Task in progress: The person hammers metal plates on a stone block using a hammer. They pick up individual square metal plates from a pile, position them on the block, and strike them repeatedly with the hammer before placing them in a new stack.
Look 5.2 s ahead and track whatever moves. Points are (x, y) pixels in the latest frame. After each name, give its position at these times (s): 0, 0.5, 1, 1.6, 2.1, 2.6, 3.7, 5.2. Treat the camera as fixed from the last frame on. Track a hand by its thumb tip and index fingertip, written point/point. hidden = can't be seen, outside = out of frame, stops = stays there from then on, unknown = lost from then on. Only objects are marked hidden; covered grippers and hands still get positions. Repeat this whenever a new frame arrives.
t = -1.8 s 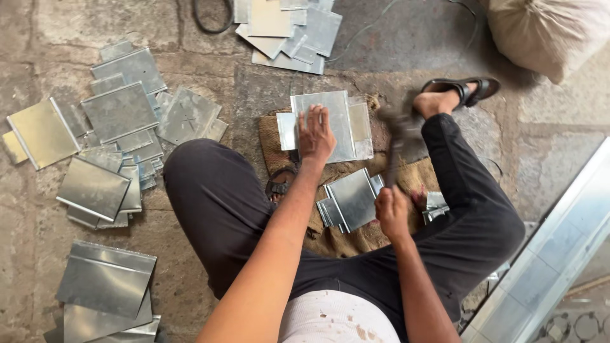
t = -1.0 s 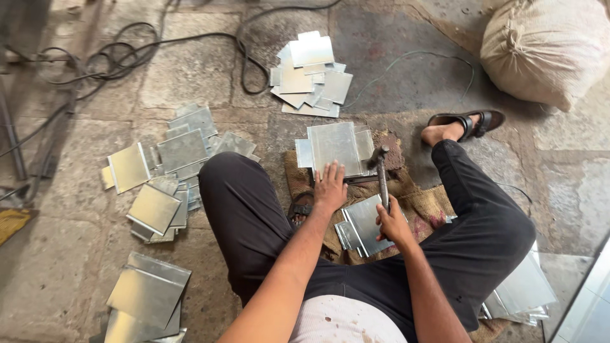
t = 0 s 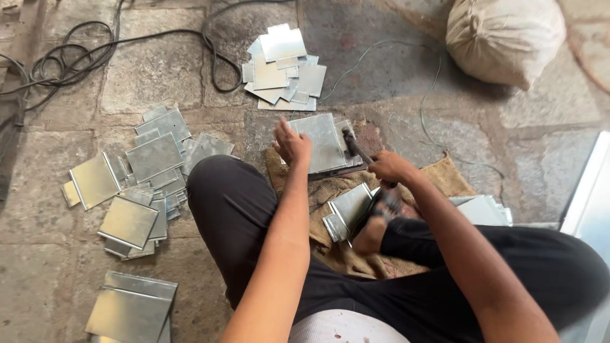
metal hammer: (364, 156) (358, 161) (380, 158) (371, 143) (370, 132) (368, 160) (449, 152) (493, 193)
left hand: (301, 131)/(278, 113) (277, 130)/(271, 129) (328, 173)/(333, 168) (314, 154)/(285, 144) (294, 137)/(297, 118) (322, 132)/(317, 116) (321, 129)/(315, 111) (321, 134)/(316, 114)
right hand: (370, 169)/(372, 168) (357, 166)/(360, 166) (378, 156)/(375, 159) (368, 148)/(371, 141) (371, 145)/(374, 133) (369, 174)/(373, 165) (427, 175)/(411, 172) (430, 193)/(414, 179)

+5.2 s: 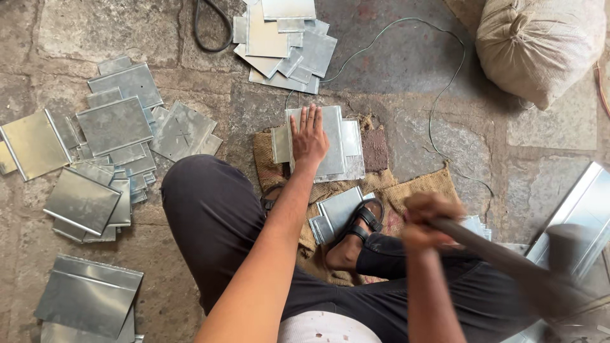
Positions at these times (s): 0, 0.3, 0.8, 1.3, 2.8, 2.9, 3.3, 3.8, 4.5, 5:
metal hammer: (515, 262) (371, 154) (383, 161) (555, 213) (410, 166) (354, 163) (489, 152) (422, 121) (425, 124) (379, 134)
square tabbed metal plate: (315, 141) (316, 140) (316, 141) (316, 140) (317, 153) stops
left hand: (321, 127)/(318, 103) (321, 122)/(322, 102) (321, 126)/(323, 105) (319, 126)/(325, 108) (320, 155)/(324, 129) (322, 156)/(324, 129) (321, 152)/(324, 128) (321, 155)/(324, 128) stops
right hand: (445, 245)/(426, 217) (373, 187)/(367, 201) (377, 184)/(372, 187) (468, 211)/(442, 186) (406, 176)/(412, 173) (372, 175)/(374, 179) (432, 187)/(412, 183) (414, 164)/(397, 176) (409, 166)/(396, 176) (383, 166)/(376, 178)

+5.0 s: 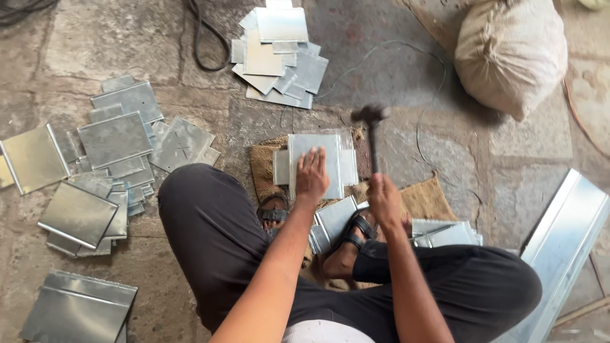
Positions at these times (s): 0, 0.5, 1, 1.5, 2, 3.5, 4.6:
metal hammer: (373, 143) (371, 154) (365, 168) (357, 175) (345, 177) (420, 177) (357, 170)
square tabbed metal plate: (315, 167) (317, 160) (316, 157) (304, 157) (298, 131) (310, 151) (311, 149)
left hand: (321, 167)/(322, 144) (323, 159)/(324, 137) (327, 151)/(329, 128) (306, 134)/(298, 116) (272, 135)/(260, 135) (316, 142)/(312, 124) (315, 140)/(314, 121)
right hand: (377, 173)/(372, 185) (373, 182)/(370, 192) (372, 196)/(374, 209) (360, 202)/(360, 209) (350, 206)/(354, 202) (399, 205)/(388, 205) (363, 195)/(359, 205)

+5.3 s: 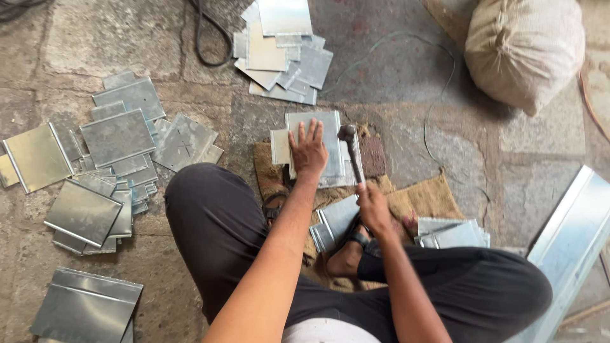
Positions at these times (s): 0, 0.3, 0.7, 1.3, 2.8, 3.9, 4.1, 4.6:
metal hammer: (354, 157) (537, 154) (381, 141) (358, 157) (384, 138) (359, 174) (358, 174) (355, 170)
square tabbed metal plate: (315, 145) (316, 151) (316, 152) (316, 151) (315, 158) (317, 155) (302, 133) (298, 26)
left hand: (321, 138)/(319, 117) (322, 146)/(321, 126) (323, 148)/(322, 128) (324, 148)/(324, 129) (327, 158)/(324, 141) (278, 124)/(276, 126) (258, 104)/(261, 106) (287, 132)/(288, 134)
right hand: (360, 185)/(357, 196) (464, 198)/(437, 193) (381, 179)/(373, 188) (363, 182)/(358, 191) (386, 171)/(375, 178) (343, 203)/(350, 210) (344, 203)/(350, 210) (343, 197)/(352, 195)

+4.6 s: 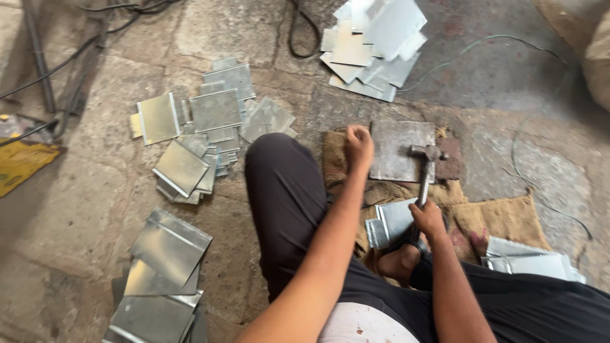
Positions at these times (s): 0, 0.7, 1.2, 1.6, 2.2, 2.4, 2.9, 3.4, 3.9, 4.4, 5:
small stack of folded-edge metal plates: (393, 223) (393, 223) (393, 223) (393, 223) (393, 223) (393, 223) (393, 223) (393, 223) (393, 223) (393, 223) (416, 238)
left hand: (362, 125)/(362, 127) (369, 144)/(365, 138) (368, 146)/(364, 140) (375, 150)/(371, 143) (376, 151)/(373, 144) (374, 155)/(371, 146) (377, 150)/(376, 142) (447, 190)/(446, 179) (446, 189)/(446, 178) (433, 177)/(432, 170) (416, 162)/(417, 156)
right hand: (407, 200)/(417, 200) (525, 162)/(513, 164) (501, 195)/(494, 198) (495, 203)/(489, 207) (522, 230)/(517, 234) (524, 230)/(518, 236) outside/(607, 192) (428, 180)/(424, 174) (440, 180)/(431, 183) (414, 201)/(422, 193) (429, 230)/(431, 226)

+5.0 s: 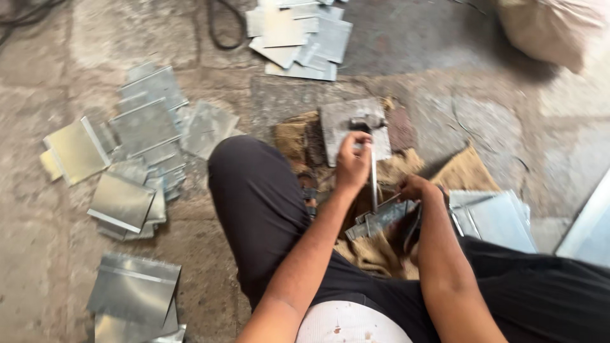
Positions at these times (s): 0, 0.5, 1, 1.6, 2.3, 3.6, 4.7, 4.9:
small stack of folded-edge metal plates: (383, 217) (406, 206) (375, 208) (434, 174) (385, 121) (354, 131) (390, 139) (390, 140)
left hand: (368, 144)/(368, 138) (389, 170)/(389, 165) (390, 178)/(389, 170) (381, 160)/(380, 152) (317, 137)/(324, 133) (191, 156)/(178, 153) (211, 137)/(199, 118) (190, 141)/(168, 131)
right hand: (393, 203)/(394, 199) (425, 197)/(423, 195) (373, 179)/(373, 168) (454, 164)/(453, 157) (409, 120)/(405, 115) (394, 150)/(400, 151) (439, 141)/(435, 142) (440, 141)/(438, 143)

